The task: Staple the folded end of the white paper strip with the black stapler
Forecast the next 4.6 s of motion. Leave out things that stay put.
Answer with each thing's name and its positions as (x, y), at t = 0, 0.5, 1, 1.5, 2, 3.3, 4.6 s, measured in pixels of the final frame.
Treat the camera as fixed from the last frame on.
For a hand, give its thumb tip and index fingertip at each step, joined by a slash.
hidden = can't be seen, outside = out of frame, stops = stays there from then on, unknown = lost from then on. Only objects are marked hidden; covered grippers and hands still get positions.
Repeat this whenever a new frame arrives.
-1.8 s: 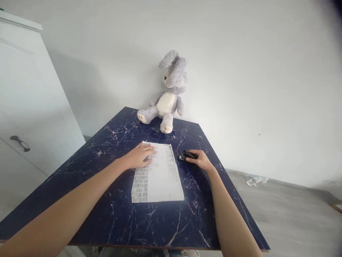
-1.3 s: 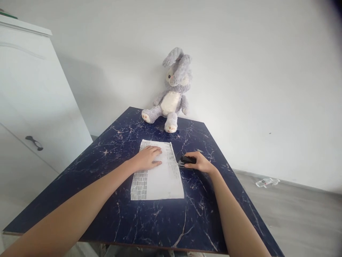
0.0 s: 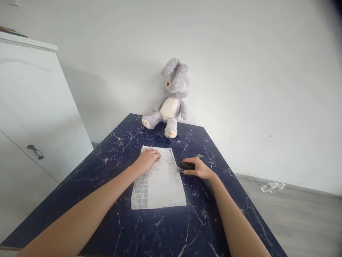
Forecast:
left hand: (158, 158)/(159, 161) (157, 158)/(159, 162) (148, 147)/(150, 149) (125, 140)/(126, 138) (126, 139)/(126, 140) (173, 185)/(180, 176) unknown
right hand: (183, 172)/(184, 170) (183, 172)/(184, 169) (183, 172)/(184, 169) (183, 172)/(184, 169) (183, 172)/(184, 169) (183, 172)/(184, 169) (181, 159)/(181, 166)

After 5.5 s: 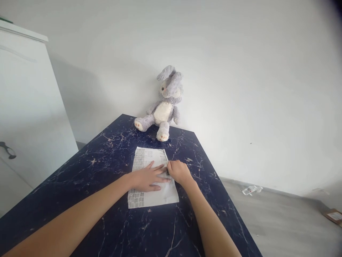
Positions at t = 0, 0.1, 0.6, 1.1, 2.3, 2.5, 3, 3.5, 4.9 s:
white printed paper sheet: (153, 178) (153, 178) (153, 178) (153, 178) (191, 203) (177, 199) (119, 189) (131, 193) (161, 190)
black stapler with orange button: (169, 170) (171, 170) (186, 162) (158, 160) (127, 173) (127, 173) (127, 173) (127, 173) (172, 168)
left hand: (161, 190)/(172, 181) (161, 189)/(172, 181) (161, 190)/(172, 179) (132, 142)/(131, 154) (134, 142)/(132, 154) (130, 140)/(129, 151) (98, 133)/(99, 142) (108, 134)/(107, 143) (154, 166)/(157, 161)
right hand: (168, 164)/(170, 170) (171, 162)/(171, 168) (195, 148)/(189, 147) (141, 158)/(150, 160) (181, 167)/(180, 158) (168, 163)/(168, 155) (120, 153)/(120, 145) (138, 164)/(128, 158) (170, 170)/(170, 165)

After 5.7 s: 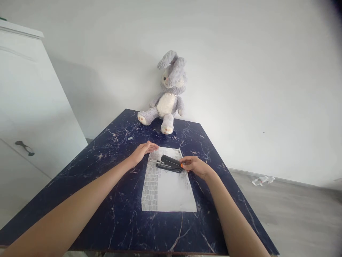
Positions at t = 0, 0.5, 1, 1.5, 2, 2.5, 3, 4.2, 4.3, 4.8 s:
black stapler with orange button: (170, 164) (170, 159) (173, 153) (164, 161) (169, 165) stops
small strip of metal staples: (130, 138) (130, 138) (130, 138) (130, 138) (136, 138) (141, 137) (140, 143) hidden hidden (149, 157)
left hand: (151, 141)/(158, 147) (155, 143)/(158, 145) (152, 143)/(151, 141) (169, 171)/(165, 160) (131, 141)/(131, 137) (141, 139)/(139, 139) (140, 142)/(142, 139) (146, 141)/(149, 140) (148, 144)/(151, 140) (157, 163)/(159, 159)
right hand: (182, 168)/(179, 164) (176, 161)/(169, 156) (176, 157)/(173, 151) (166, 171)/(160, 164) (200, 150)/(204, 154) (198, 148)/(199, 146) (189, 152)/(188, 151) (184, 156)/(182, 156) stops

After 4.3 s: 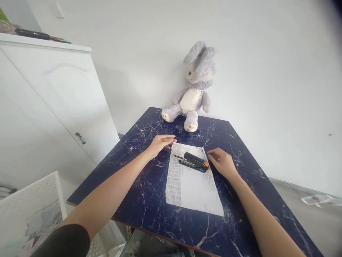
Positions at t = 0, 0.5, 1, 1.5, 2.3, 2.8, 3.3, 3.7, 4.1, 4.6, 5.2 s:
white printed paper sheet: (192, 179) (192, 179) (192, 179) (192, 179) (179, 171) (178, 163) stops
black stapler with orange button: (194, 162) (194, 162) (194, 162) (191, 164) (217, 164) (215, 167) (208, 167) (199, 165) (198, 165) (197, 165) (208, 166)
left hand: (174, 140)/(175, 136) (182, 159)/(183, 155) (181, 160)/(182, 156) (181, 169)/(187, 156) (178, 163)/(183, 154) (189, 167)/(192, 155) (192, 174)/(197, 163) (194, 176)/(198, 165) stops
right hand: (210, 155)/(208, 155) (210, 156)/(207, 156) (209, 155)/(206, 156) (193, 167)/(192, 164) (220, 168)/(222, 168) (213, 171)/(215, 169) (205, 172)/(203, 167) (200, 155)/(199, 163) (199, 156)/(199, 164) (197, 157)/(198, 163) (207, 173)/(208, 169)

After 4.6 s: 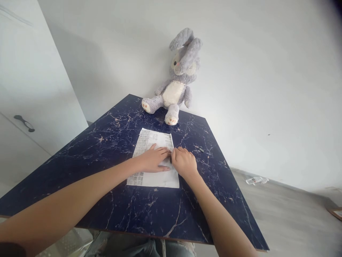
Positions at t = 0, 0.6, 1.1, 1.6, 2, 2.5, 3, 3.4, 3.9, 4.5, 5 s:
white printed paper sheet: (154, 159) (154, 159) (154, 159) (192, 187) (193, 188) (154, 173) (121, 164) (155, 169) (169, 170) (171, 167) (171, 167)
black stapler with orange button: (173, 158) (184, 159) (160, 150) (200, 181) (172, 165) (172, 165) (172, 165) (172, 165) (172, 165) (178, 164) (201, 148)
left hand: (171, 170)/(174, 156) (170, 169)/(174, 156) (151, 130)/(150, 138) (153, 131)/(151, 140) (144, 125)/(134, 131) (115, 113)/(110, 121) (109, 113)/(105, 121) (120, 119)/(114, 125) (160, 140)/(155, 145) (159, 152)/(165, 144) (161, 156)/(168, 144)
right hand: (174, 151)/(174, 156) (182, 165)/(183, 162) (159, 150)/(162, 149) (197, 180)/(199, 177) (196, 151)/(197, 147) (151, 140)/(156, 132) (126, 136)/(121, 128) (158, 147)/(151, 139) (173, 143)/(169, 136) (173, 160)/(177, 162) (202, 141)/(198, 142)

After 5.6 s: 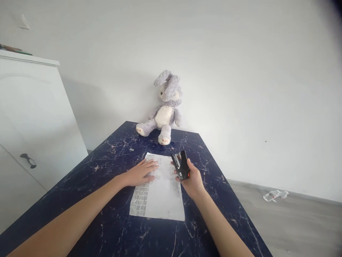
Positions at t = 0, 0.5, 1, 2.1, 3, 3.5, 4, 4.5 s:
black stapler with orange button: (181, 166) (170, 172) (169, 167) (168, 167) (165, 173) (162, 167) (162, 176) (167, 178)
left hand: (153, 177)/(160, 166) (158, 167)/(162, 163) (159, 166)/(160, 162) (151, 158)/(155, 161) (151, 158)/(155, 158) (155, 162)/(157, 161) (152, 163)/(153, 160) (160, 181)/(160, 181)
right hand: (187, 159)/(178, 158) (173, 165)/(167, 173) (176, 163)/(168, 169) (178, 164)/(172, 169) (167, 172)/(165, 174) (164, 176)/(167, 161) (166, 169)/(173, 183) (164, 178)/(161, 173)

